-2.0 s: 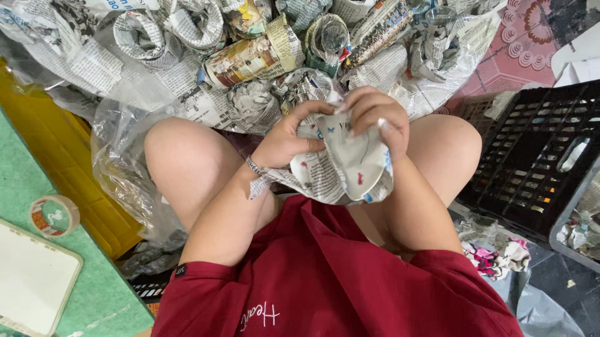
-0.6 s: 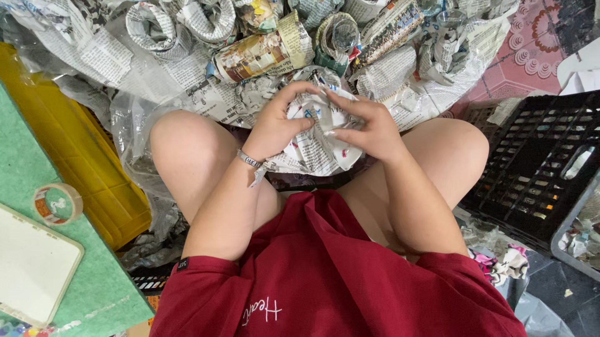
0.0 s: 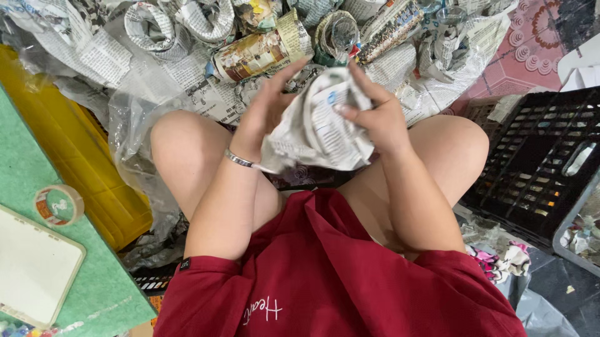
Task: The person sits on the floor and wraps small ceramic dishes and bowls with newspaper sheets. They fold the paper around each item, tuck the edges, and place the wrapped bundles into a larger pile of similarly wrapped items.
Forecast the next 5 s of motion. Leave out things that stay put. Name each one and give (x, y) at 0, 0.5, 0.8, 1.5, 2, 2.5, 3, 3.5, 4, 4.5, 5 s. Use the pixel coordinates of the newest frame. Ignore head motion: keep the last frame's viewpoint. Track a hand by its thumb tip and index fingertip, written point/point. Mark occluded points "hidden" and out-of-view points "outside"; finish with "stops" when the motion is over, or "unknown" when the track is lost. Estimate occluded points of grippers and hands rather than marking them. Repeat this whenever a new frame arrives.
newspaper-wrapped dish: (322, 122) (353, 109) (341, 131) (338, 115) (327, 104) (328, 103) (324, 110) (328, 112) (329, 106) (358, 100) (330, 145)
left hand: (280, 83)/(301, 60) (335, 153)/(332, 114) (335, 167)/(332, 137) (310, 114)/(285, 121) (300, 102)/(288, 110) (302, 103)/(293, 114) (292, 93)/(287, 111) (306, 102)/(300, 111) (299, 91)/(302, 87) (329, 138)/(332, 101) (325, 125)/(329, 104)
right hand: (339, 114)/(351, 63) (354, 97)/(359, 61) (343, 123)/(339, 85) (408, 79)/(338, 98) (374, 93)/(360, 89) (379, 85)/(365, 83) (359, 99)/(356, 108) (358, 92)/(351, 81) (365, 94)/(352, 81) (400, 82)/(378, 71) (345, 124)/(337, 107)

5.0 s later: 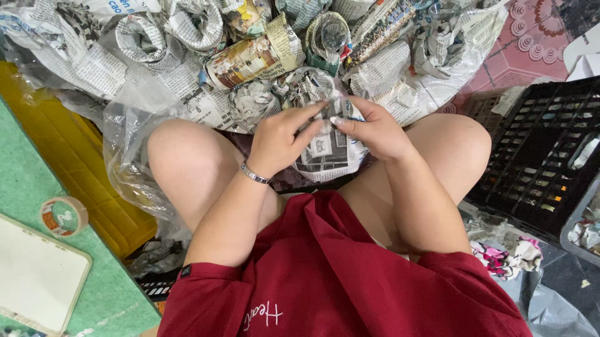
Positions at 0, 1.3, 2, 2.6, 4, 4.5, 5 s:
newspaper-wrapped dish: (326, 145) (322, 139) (328, 133) (414, 75) outside outside outside
left hand: (320, 126)/(323, 104) (308, 109)/(309, 124) (308, 111)/(305, 121) (290, 97)/(304, 95) (315, 100)/(321, 97) (316, 100)/(322, 97) (311, 103)/(316, 99)
right hand: (341, 123)/(333, 106) (337, 113)/(334, 112) (343, 118)/(333, 95) (463, 68)/(457, 53) outside outside outside

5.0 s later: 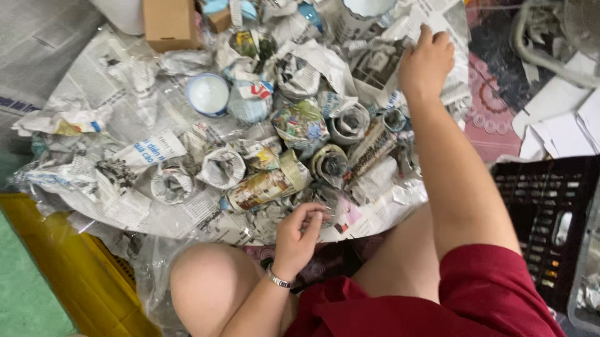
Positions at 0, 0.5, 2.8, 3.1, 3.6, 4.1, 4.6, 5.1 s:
crumpled newspaper strip: (286, 25) (286, 25) hidden (343, 143) (296, 175) (314, 192) (310, 183) (384, 111)
left hand: (319, 213)/(322, 208) (307, 213)/(311, 210) (305, 208)/(311, 204) (319, 234)/(304, 197) (311, 192)/(302, 172) (315, 200)/(313, 185) (301, 190)/(290, 171) (313, 198)/(310, 182)
right hand: (407, 45)/(422, 25) (298, 29)/outside unknown

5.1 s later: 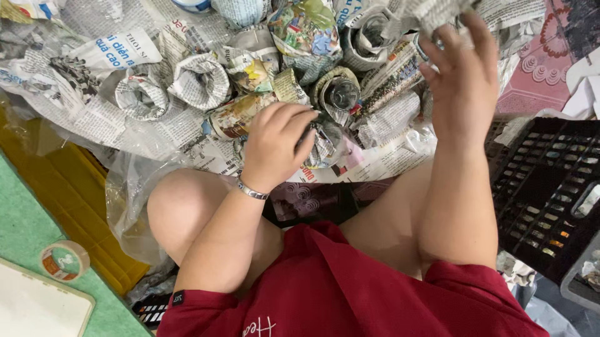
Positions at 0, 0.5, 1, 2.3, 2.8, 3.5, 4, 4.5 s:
crumpled newspaper strip: (433, 13) (284, 11) stops
small glass in newspaper: (341, 95) (341, 95) (334, 97) (333, 105) (334, 102) (330, 100) (331, 107) (328, 103)
left hand: (312, 130)/(311, 111) (318, 139)/(322, 110) (317, 132)/(331, 105) (320, 115)/(326, 112) (324, 112)/(327, 107) (331, 116)/(328, 108) (325, 122)/(322, 115) (326, 120)/(320, 112)
right hand: (456, 45)/(464, 18) (334, 127)/(334, 82) (348, 119)/(342, 70) (355, 111)/(356, 92) (352, 111)/(351, 102) (344, 126)/(345, 102) (356, 110)/(354, 100) (352, 132)/(354, 86)

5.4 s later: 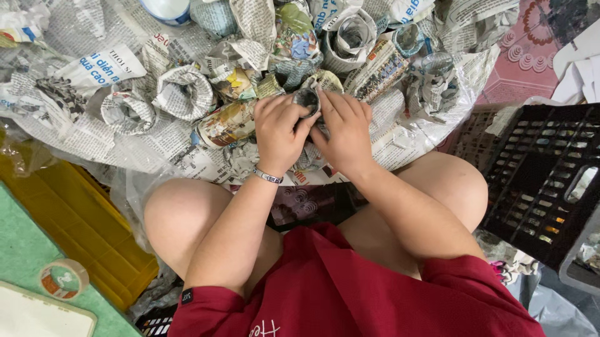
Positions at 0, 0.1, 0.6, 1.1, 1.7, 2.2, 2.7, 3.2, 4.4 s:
small glass in newspaper: (307, 102) (309, 104) (315, 119) (314, 132) (318, 139) (297, 150) (309, 173) (321, 189) (384, 80)
left hand: (316, 114)/(305, 113) (317, 117)/(307, 115) (324, 137)/(314, 132) (319, 152)/(312, 143) (317, 167)/(312, 129) (305, 133)/(295, 130) (313, 158)/(304, 162) (324, 192)/(320, 174) (320, 116)/(325, 109)
right hand: (315, 128)/(320, 88) (314, 126)/(321, 85) (316, 131)/(317, 97) (315, 162)/(317, 129) (306, 173)/(309, 152) (307, 152)/(310, 140) (300, 189)/(307, 179) (316, 216)/(312, 208) (379, 100)/(371, 85)

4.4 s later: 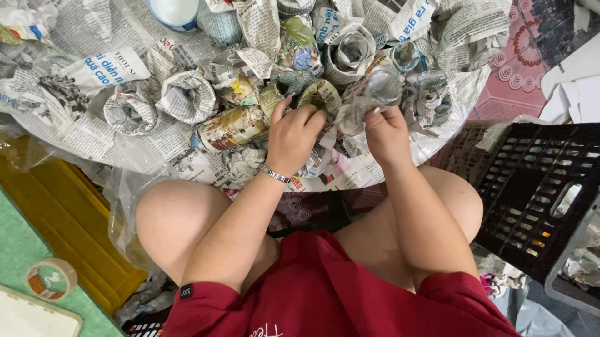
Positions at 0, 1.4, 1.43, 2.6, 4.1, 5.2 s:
crumpled newspaper strip: (260, 30) (260, 30) (260, 30) (260, 30) (201, 9) (275, 127)
small glass in newspaper: (380, 92) (386, 100) (386, 100) (340, 112) (288, 111) hidden
left hand: (316, 123)/(321, 117) (324, 118)/(322, 88) (324, 118)/(322, 90) (319, 137)/(319, 79) (282, 140)/(271, 141) (277, 122)/(277, 105)
right hand: (374, 110)/(367, 96) (357, 110)/(381, 87) (356, 111)/(380, 88) (341, 123)/(348, 100) (229, 34)/outside (307, 148)/(316, 97)

